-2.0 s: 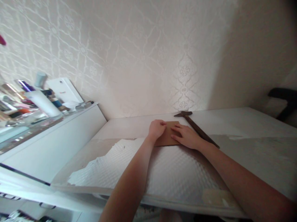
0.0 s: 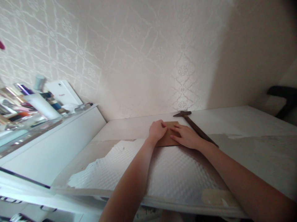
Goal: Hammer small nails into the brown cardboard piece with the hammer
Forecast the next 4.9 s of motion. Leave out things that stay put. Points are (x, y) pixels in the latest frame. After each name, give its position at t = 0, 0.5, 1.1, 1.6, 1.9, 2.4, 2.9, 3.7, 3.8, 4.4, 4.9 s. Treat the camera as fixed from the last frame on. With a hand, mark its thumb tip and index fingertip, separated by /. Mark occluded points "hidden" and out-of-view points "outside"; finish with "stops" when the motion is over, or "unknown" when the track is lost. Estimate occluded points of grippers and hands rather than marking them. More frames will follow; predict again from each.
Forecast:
hammer with dark wooden handle: (195, 126) (195, 126) (195, 126) (194, 126) (195, 125) (190, 118) (182, 120) stops
brown cardboard piece: (168, 134) (168, 134) (168, 134) (168, 133) (168, 132) (169, 124) stops
left hand: (166, 128)/(165, 127) (164, 126)/(164, 127) (164, 127)/(164, 127) (185, 141)/(177, 140) (194, 150)/(180, 134) (185, 134)/(175, 126) (182, 135)/(169, 127) stops
right hand: (171, 136)/(169, 129) (170, 136)/(170, 129) (170, 136)/(170, 129) (194, 129)/(199, 119) (197, 130)/(197, 121) (190, 124)/(196, 113) (182, 125)/(179, 117) (181, 127)/(177, 120) stops

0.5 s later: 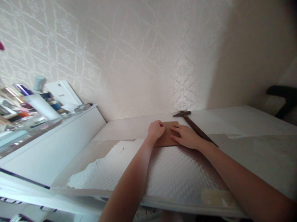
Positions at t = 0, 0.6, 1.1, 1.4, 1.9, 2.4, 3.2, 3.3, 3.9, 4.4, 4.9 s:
hammer with dark wooden handle: (195, 126) (195, 126) (194, 126) (194, 125) (189, 118) (182, 120) (181, 121) (180, 122) (183, 119) (182, 121) (182, 122)
brown cardboard piece: (168, 134) (168, 134) (168, 133) (168, 132) (169, 124) stops
left hand: (164, 126)/(164, 127) (164, 127)/(164, 127) (185, 141)/(177, 140) (193, 150)/(179, 134) (185, 134)/(174, 126) (181, 135)/(169, 127) stops
right hand: (170, 136)/(170, 130) (170, 136)/(170, 130) (193, 129)/(199, 119) (196, 130)/(197, 121) (190, 124)/(196, 113) (182, 125)/(178, 117) (181, 127)/(177, 120) stops

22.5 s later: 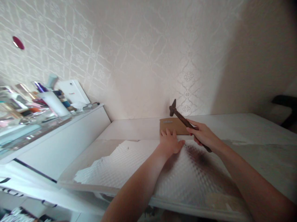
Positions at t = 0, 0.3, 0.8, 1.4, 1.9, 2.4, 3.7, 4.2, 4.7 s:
hammer with dark wooden handle: (187, 123) (187, 124) (186, 124) (186, 124) (187, 119) (240, 122) outside stops
brown cardboard piece: (174, 126) (174, 126) (174, 127) (174, 127) (174, 126) (173, 126) (251, 132) stops
left hand: (185, 140)/(174, 131) (186, 141)/(174, 130) (185, 140)/(174, 130) (185, 140)/(174, 130) (185, 141)/(174, 130) (184, 140)/(174, 130) (284, 158)/(255, 136) (196, 145)/(188, 132) (171, 152)/(165, 142)
right hand: (187, 129)/(184, 119) (188, 129)/(185, 120) (186, 129)/(183, 120) (186, 129)/(183, 120) (188, 125)/(186, 115) (242, 127)/(248, 121) outside unknown

